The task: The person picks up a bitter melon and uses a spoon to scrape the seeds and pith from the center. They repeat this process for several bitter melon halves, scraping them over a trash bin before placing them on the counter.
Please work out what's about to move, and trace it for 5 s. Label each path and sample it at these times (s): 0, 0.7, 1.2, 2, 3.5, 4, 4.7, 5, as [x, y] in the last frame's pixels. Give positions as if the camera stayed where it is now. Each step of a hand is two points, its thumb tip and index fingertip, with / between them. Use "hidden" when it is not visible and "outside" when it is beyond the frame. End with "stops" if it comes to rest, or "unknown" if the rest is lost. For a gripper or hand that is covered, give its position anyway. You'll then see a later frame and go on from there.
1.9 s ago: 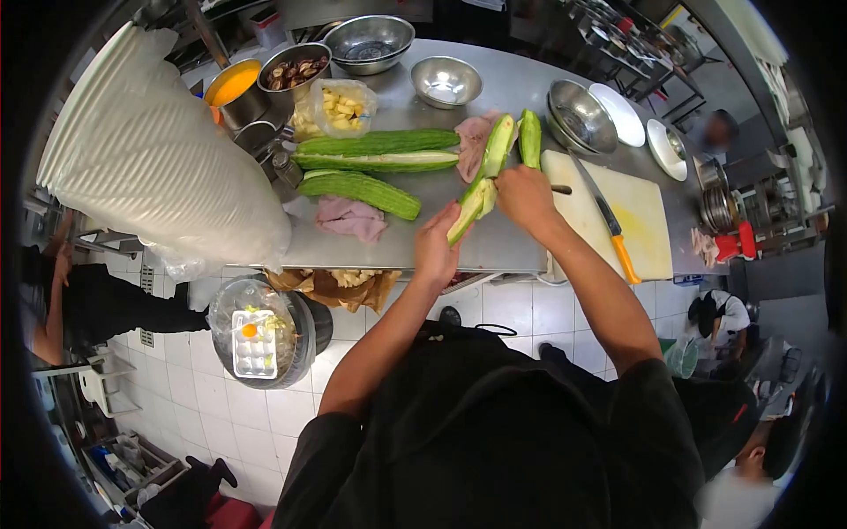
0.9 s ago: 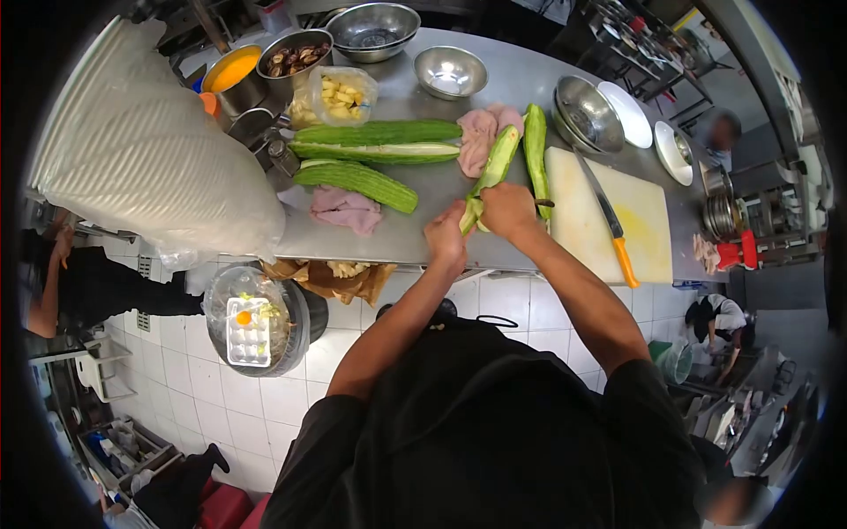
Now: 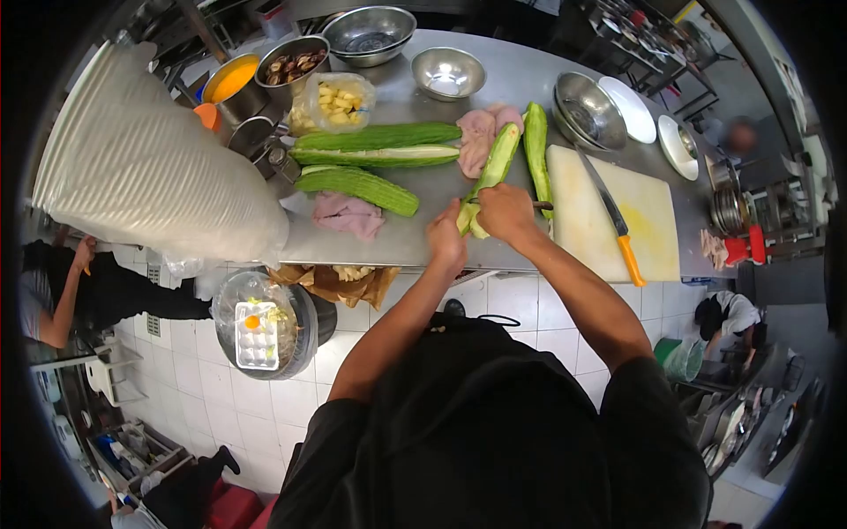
metal spoon: [513, 204] [506, 231] [515, 213] [505, 221] [486, 232] [457, 240] [484, 225] [492, 204]
clump of melon pith and seeds: [472, 221] [474, 224] [476, 227] [467, 223] [503, 245] [452, 254] [248, 329] [240, 324]
left hand: [455, 200]/[463, 200] [450, 198]/[463, 200] [442, 195]/[461, 196] [432, 196]/[457, 194] [447, 240]/[449, 235] [434, 255]/[433, 235] [263, 337]/[248, 320] [249, 323]/[234, 316]
right hand: [485, 211]/[488, 207] [473, 237]/[476, 232] [488, 215]/[492, 213] [474, 233]/[474, 229] [475, 244]/[483, 226] [452, 252]/[452, 245] [463, 227]/[473, 227] [472, 197]/[478, 205]

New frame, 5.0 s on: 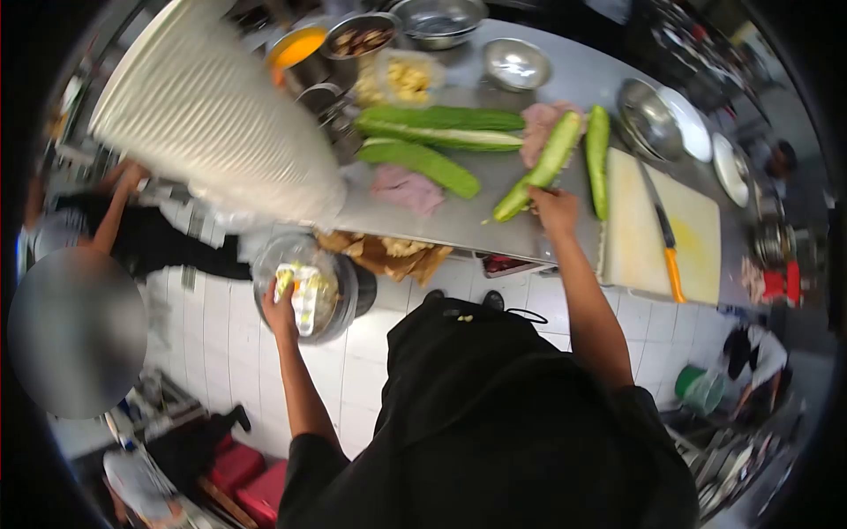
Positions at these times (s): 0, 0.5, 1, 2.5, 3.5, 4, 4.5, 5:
long bitter melon half: [545, 168] [558, 179] [526, 246] [532, 195] [533, 198] [527, 202] [589, 184] [607, 140]
metal spoon: [549, 197] [577, 200] [588, 224] [543, 232] [481, 269] [534, 206] [604, 193] [586, 181]
left hand: [291, 284]/[277, 275] [438, 246]/[437, 232] [471, 213]/[500, 217] [461, 211]/[498, 210] [463, 267]/[463, 251] [323, 276]/[303, 259] [405, 268]/[399, 256] [455, 201]/[472, 175]
right hand: [531, 188]/[536, 196] [562, 196]/[567, 202] [584, 236]/[581, 220] [505, 251]/[509, 248] [492, 276]/[492, 281] [521, 211]/[529, 219] [597, 201]/[598, 200] [574, 188]/[584, 193]

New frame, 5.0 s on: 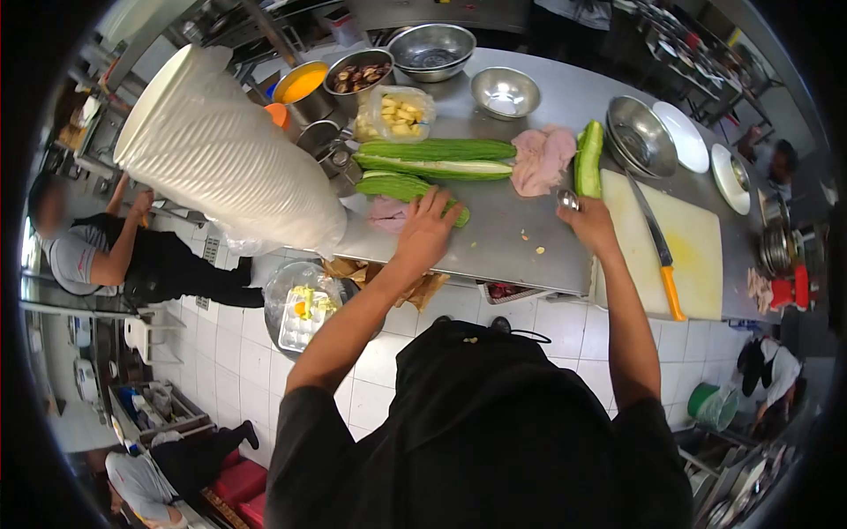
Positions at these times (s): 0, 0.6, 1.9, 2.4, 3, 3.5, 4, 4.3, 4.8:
shorter bitter melon half: [404, 189] [404, 189] [435, 190] [538, 268] [515, 247] [549, 229] [524, 211] [521, 213] [513, 213]
metal spoon: [572, 204] [575, 263] [575, 285] [613, 271] [587, 218] [579, 234] [577, 205] [570, 197] [558, 189]
left hand: [443, 229]/[458, 204] [450, 181]/[457, 168] [406, 200]/[419, 174] [536, 272]/[553, 259] [516, 240]/[522, 241] [542, 268]/[526, 232] [523, 251]/[506, 219] stops
right hand: [559, 212]/[570, 216] [569, 270]/[573, 276] [567, 285]/[566, 284] [572, 271]/[584, 247] [565, 213]/[580, 220] [569, 226]/[570, 224] [566, 202]/[566, 203] [552, 195]/[553, 195] [537, 199]/[540, 198]

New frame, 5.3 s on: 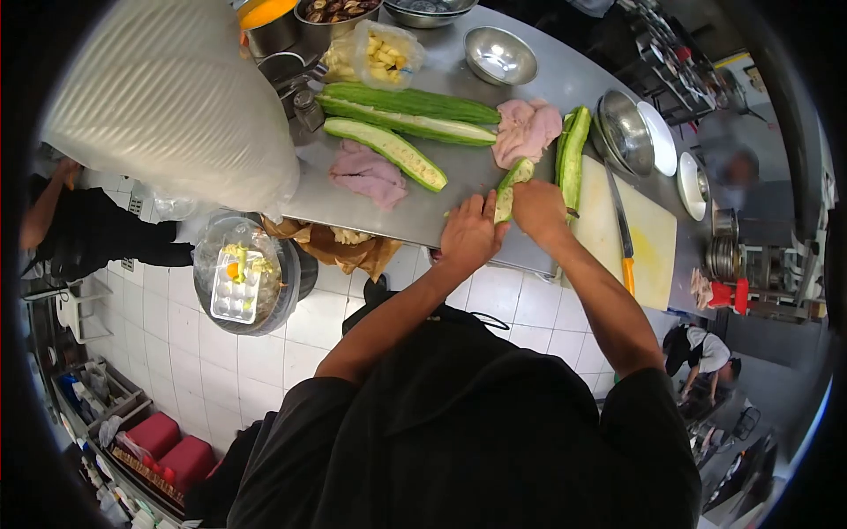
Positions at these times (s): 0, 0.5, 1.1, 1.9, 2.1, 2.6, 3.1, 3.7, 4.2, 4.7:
shorter bitter melon half: [511, 188] [514, 185] [511, 182] [492, 196] [493, 196] [503, 185] [500, 186] [491, 177] stops
metal spoon: [548, 208] [540, 229] [542, 201] [541, 214] [541, 206] [536, 220] [533, 238] [512, 216] [462, 232] [398, 254]
clump of melon pith and seeds: hidden hidden hidden [490, 207] [489, 202] [481, 218] [473, 223] [464, 195] [393, 194] [324, 246]
left hand: [505, 226]/[493, 191] [501, 231]/[491, 193] [503, 226]/[489, 190] [487, 240]/[466, 222] [472, 202]/[479, 205] [476, 206]/[484, 207] [468, 205]/[479, 202] [454, 180]/[473, 176] [391, 174]/[411, 179] [318, 243]/[327, 234]
right hand: [523, 198]/[525, 197] [509, 225]/[513, 220] [513, 210]/[514, 204] [509, 215]/[517, 208] [506, 212]/[513, 206] [503, 230]/[509, 223] [498, 244]/[500, 240] [500, 219]/[496, 218] [426, 235]/[431, 223] [372, 266]/[363, 240]

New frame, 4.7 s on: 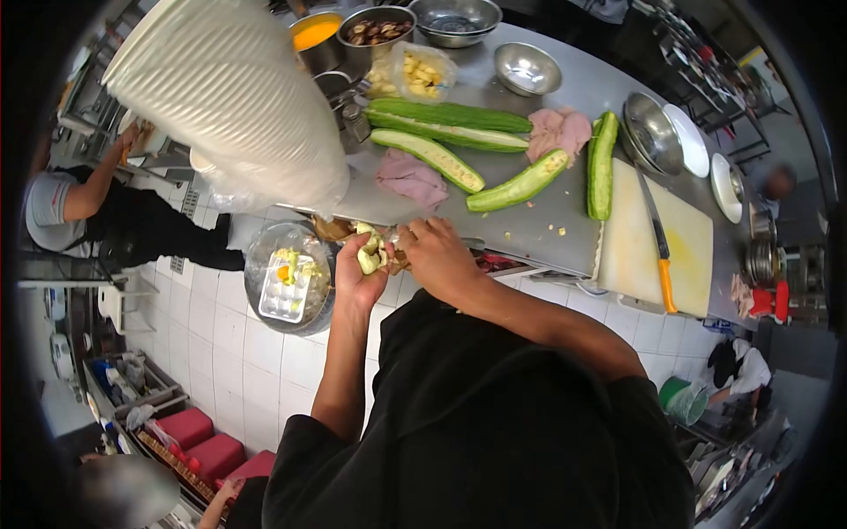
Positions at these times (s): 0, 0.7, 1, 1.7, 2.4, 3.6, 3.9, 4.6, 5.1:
shorter bitter melon half: [521, 185] [521, 185] [521, 185] [510, 219] [525, 203] [524, 203] [526, 196] [523, 198] [527, 188]
metal spoon: [437, 243] [553, 198] [553, 185] [555, 199] [554, 222] [587, 209] [555, 222] [572, 194] [549, 211]
clump of melon pith and seeds: [372, 250] [295, 257] stops
left hand: [365, 235]/[373, 229] [251, 262]/[259, 269] [314, 263]/[319, 266] [521, 222]/[515, 204] [509, 225]/[508, 207] [512, 229]/[505, 202] [511, 227]/[504, 202] [502, 203]/[507, 198] [491, 191]/[501, 196]
right hand: [413, 255]/[405, 230] [529, 194]/[536, 208] [532, 190]/[536, 196] [553, 200]/[543, 186] [530, 220]/[529, 218] [562, 198]/[565, 199] [534, 217]/[538, 219] [541, 195]/[547, 192] [512, 221]/[518, 220]

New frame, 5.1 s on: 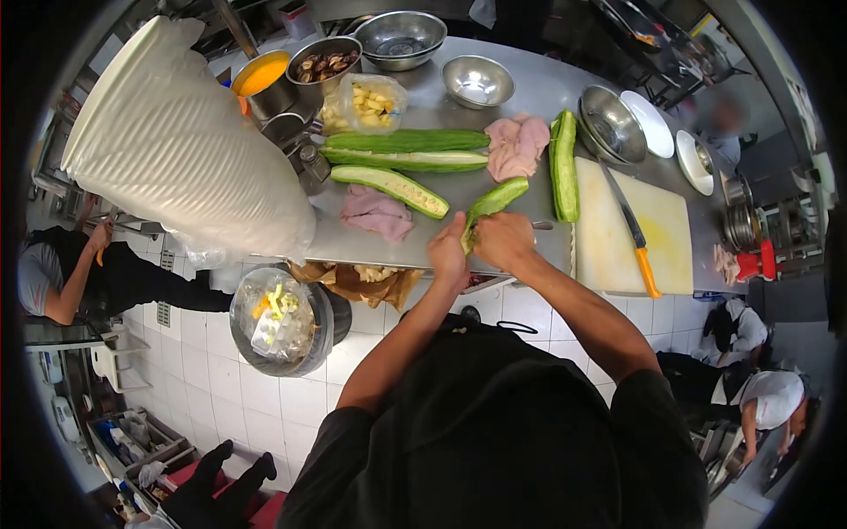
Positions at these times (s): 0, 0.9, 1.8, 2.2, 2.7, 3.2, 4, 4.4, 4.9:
metal spoon: [516, 225] [508, 241] [492, 244] [429, 285] [472, 248] [530, 213] [502, 224] [491, 229] [499, 219]
small clump of melon pith: hidden hidden [470, 240] [405, 288] hidden hidden hidden hidden hidden
left hand: [455, 214]/[466, 216] [460, 212]/[466, 216] [437, 199]/[455, 199] [415, 292]/[415, 269] [278, 309]/[259, 302] [469, 239]/[465, 220] [462, 228]/[461, 220] [455, 216]/[468, 212] [454, 218]/[467, 213]
right hand: [481, 241]/[487, 238] [475, 253]/[477, 250] [480, 251]/[481, 258] [427, 290]/[431, 298] [483, 255]/[484, 255] [519, 215]/[520, 215] [495, 228]/[498, 225] [484, 239]/[486, 235] [490, 227]/[494, 220]

